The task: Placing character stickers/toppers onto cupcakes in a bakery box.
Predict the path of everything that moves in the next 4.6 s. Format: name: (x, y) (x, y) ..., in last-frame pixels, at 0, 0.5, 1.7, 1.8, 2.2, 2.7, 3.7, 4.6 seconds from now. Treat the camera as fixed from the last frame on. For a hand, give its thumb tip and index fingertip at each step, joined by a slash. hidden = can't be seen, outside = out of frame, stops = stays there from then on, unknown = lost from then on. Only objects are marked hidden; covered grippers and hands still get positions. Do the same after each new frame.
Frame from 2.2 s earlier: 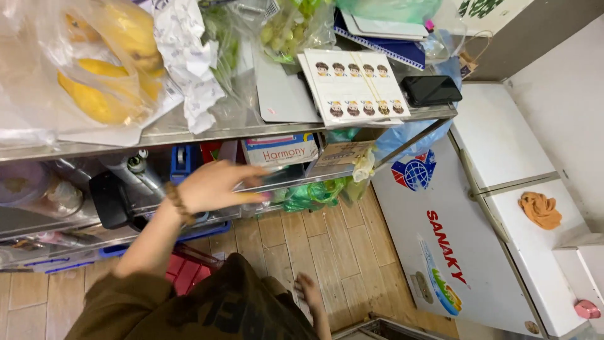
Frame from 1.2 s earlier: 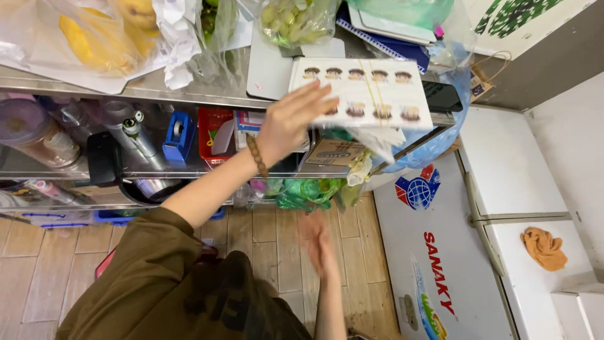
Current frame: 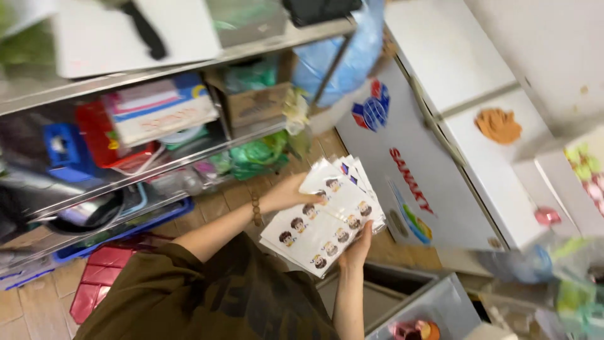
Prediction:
rubber-banded pack of yellow character topper sheets: (319, 219) (355, 174) (401, 126) (399, 130) (383, 115) (377, 91) (385, 83) (378, 58)
graduate topper sheet with blue stripe: hidden hidden (432, 139) (435, 140) (419, 140) (440, 153) (413, 140) (413, 98)
plastic pack of blue boy topper sheets: hidden hidden hidden hidden hidden (395, 155) (377, 144) (384, 109)
left hand: (322, 204)/(321, 182) (346, 149)/(347, 152) (389, 104)/(388, 112) (390, 109)/(388, 117) (378, 94)/(373, 103) (370, 75)/(367, 86) (375, 69)/(370, 72) (377, 131)/(393, 123)
right hand: (366, 221)/(355, 209) (389, 196)/(375, 188) (432, 164)/(421, 156) (424, 161)/(417, 156) (413, 156)/(409, 156) (434, 171)/(426, 167) (408, 156)/(413, 162) (403, 144)/(419, 146)

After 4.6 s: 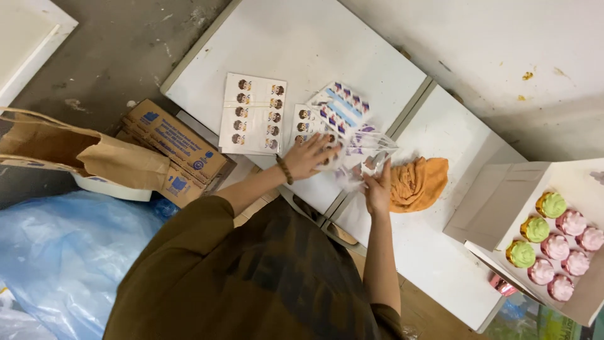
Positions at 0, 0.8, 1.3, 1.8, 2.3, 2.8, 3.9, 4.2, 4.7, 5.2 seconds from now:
graduate topper sheet with blue stripe: (341, 107) (303, 67) stops
purple lettering topper sheet with cutouts: (366, 151) (403, 135) (400, 101) (392, 118) stops
plastic pack of blue boy topper sheets: (311, 132) (300, 116) (322, 158) (329, 172) (323, 176) (364, 215) (371, 202) (362, 198) (362, 205) (383, 228)
plastic pack of girl topper sheets: hidden (323, 114) (323, 114) (322, 117) (327, 124) hidden hidden hidden hidden (334, 241)
dark-haired character topper sheet pack: hidden hidden hidden hidden (363, 146) (363, 146) (234, 119) (229, 110) (229, 110) hidden
pink character topper sheet: hidden hidden hidden hidden hidden hidden (327, 130) (327, 125) (238, 103) (245, 126)
left hand: (321, 173)/(335, 147) (294, 151)/(300, 128) (316, 180)/(328, 178) (310, 141)/(293, 116) (302, 143)/(299, 140) (337, 180)/(334, 177) (264, 120)/(247, 106) (322, 139)/(297, 117) (230, 110)/(215, 86) (347, 147)/(338, 135)
right hand: (364, 175)/(387, 155) (402, 160)/(434, 144) (408, 133)/(417, 123) (342, 193)/(357, 187) (341, 190)/(353, 183) (374, 215)/(376, 205) (387, 210)/(385, 199) (379, 207)/(377, 195) (381, 215)/(374, 205) (408, 247)/(399, 225)

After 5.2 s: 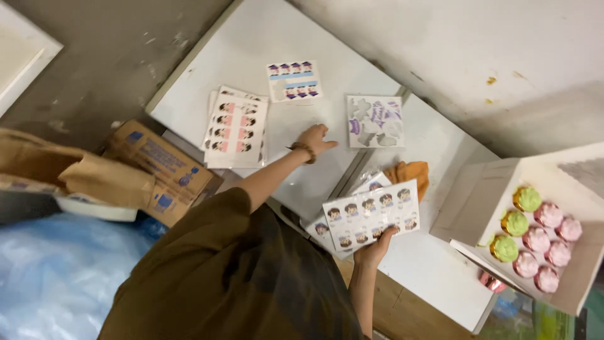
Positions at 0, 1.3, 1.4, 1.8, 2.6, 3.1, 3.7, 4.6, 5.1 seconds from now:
graduate topper sheet with blue stripe: (293, 81) (293, 81) (293, 69) (295, 42) (231, 135) stops
plastic pack of blue boy topper sheets: (372, 216) (348, 202) (351, 203) (374, 218) (339, 179) (433, 299) (445, 300) (448, 273) (457, 264)
plastic pack of girl topper sheets: (326, 229) (310, 229) (310, 229) (331, 228) (338, 139) hidden hidden (377, 203) (382, 205)
orange cloth: (410, 177) (410, 177) (410, 177) (410, 177) (410, 177) (404, 185) (357, 133) (347, 132) (347, 132)
left hand: (333, 144)/(325, 134) (275, 106)/(276, 95) (289, 99)/(291, 91) (302, 65)/(306, 55) (275, 164)/(266, 140) (375, 217)/(386, 193) (370, 147)/(352, 130) (391, 203)/(387, 181) (438, 259)/(440, 245)
right hand: (395, 231)/(386, 212) (372, 203)/(359, 191) (375, 206)/(361, 192) (397, 228)/(386, 216) (367, 186)/(358, 175) (449, 298)/(440, 283) (472, 307)/(458, 293) (476, 296)/(470, 271) (459, 282)/(463, 262)

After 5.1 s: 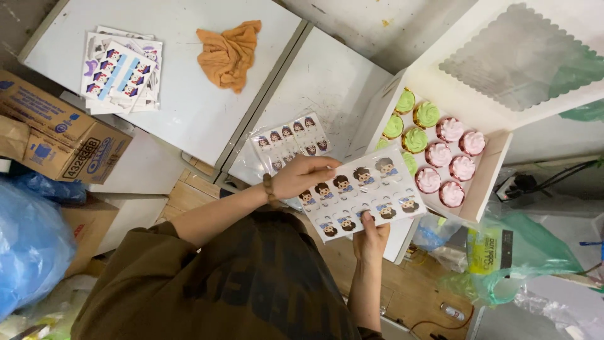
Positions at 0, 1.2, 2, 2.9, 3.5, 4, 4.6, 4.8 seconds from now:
plastic pack of blue boy topper sheets: (361, 194) (351, 208) (362, 222) (343, 209) (291, 198) (283, 166) (265, 162) (265, 161)
left hand: (334, 185)/(340, 174) (327, 224)/(325, 215) (273, 204)/(284, 205) (300, 189)/(289, 186) (259, 202)/(250, 186) (235, 172)/(241, 164) (228, 147)/(221, 144) (225, 148)/(221, 142)
right hand: (368, 213)/(377, 196) (376, 218)/(366, 193) (395, 225)/(402, 218) (383, 214)/(396, 198) (332, 200)/(339, 185) (329, 177)/(333, 164) (311, 178)/(320, 161) (306, 174)/(312, 159)

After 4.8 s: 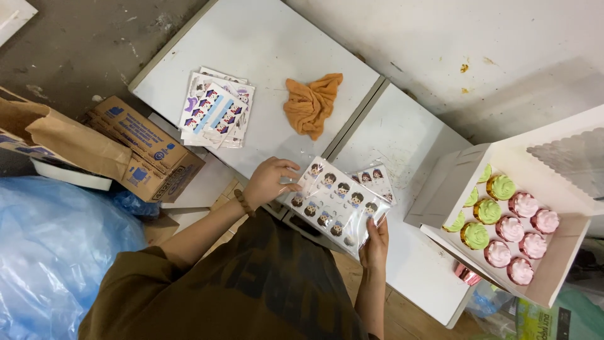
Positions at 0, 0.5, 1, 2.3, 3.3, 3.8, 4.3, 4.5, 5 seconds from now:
plastic pack of blue boy topper sheets: (336, 207) (333, 205) (330, 205) (374, 202) (362, 201) stops
single blue boy topper sheet: hidden hidden hidden (292, 137) (405, 292) (420, 309) (415, 313) (414, 314) (407, 308)
left hand: (298, 188)/(294, 181) (293, 190)/(307, 179) (294, 196)/(299, 186) (267, 136)/(271, 126) (409, 283)/(420, 255) (419, 286)/(427, 268) (414, 278)/(423, 275) (411, 284)/(413, 276) (401, 281)/(394, 278)
right hand: (369, 220)/(374, 205) (369, 217)/(371, 204) (366, 218)/(367, 206) (393, 223)/(393, 226) (426, 265)/(432, 262) (431, 282)/(436, 266) (424, 286)/(426, 276) (419, 286)/(422, 275) (415, 279)/(416, 270)

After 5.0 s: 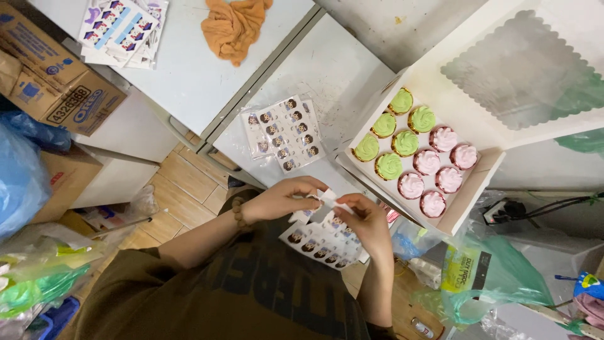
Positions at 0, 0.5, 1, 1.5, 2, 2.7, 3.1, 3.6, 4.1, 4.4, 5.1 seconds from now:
single blue boy topper sheet: (326, 234) (323, 232) (306, 190) (295, 190) (294, 192) (293, 194) (294, 194) (335, 192) (346, 228) (340, 230) (326, 231)
small boy character topper: (326, 197) (329, 201) (421, 99) (407, 103) (407, 105) (415, 94) (411, 98) stops
left hand: (319, 205)/(315, 205) (326, 212)/(324, 204) (280, 182)/(290, 156) (263, 170)/(272, 144) (263, 171)/(273, 144) (262, 173)/(272, 145) (263, 174)/(273, 146) (309, 177)/(318, 140) (332, 205)/(353, 170) (329, 211)/(349, 186) (312, 231)/(336, 195)
right hand: (338, 208)/(340, 200) (336, 198)/(334, 198) (429, 97)/(435, 95) (413, 101)/(418, 100) (416, 102)/(421, 98) (419, 94)/(426, 92) (413, 97)/(421, 96) (411, 134)/(409, 118) (358, 208)/(356, 187) (347, 211)/(352, 200) (333, 215)/(334, 205)

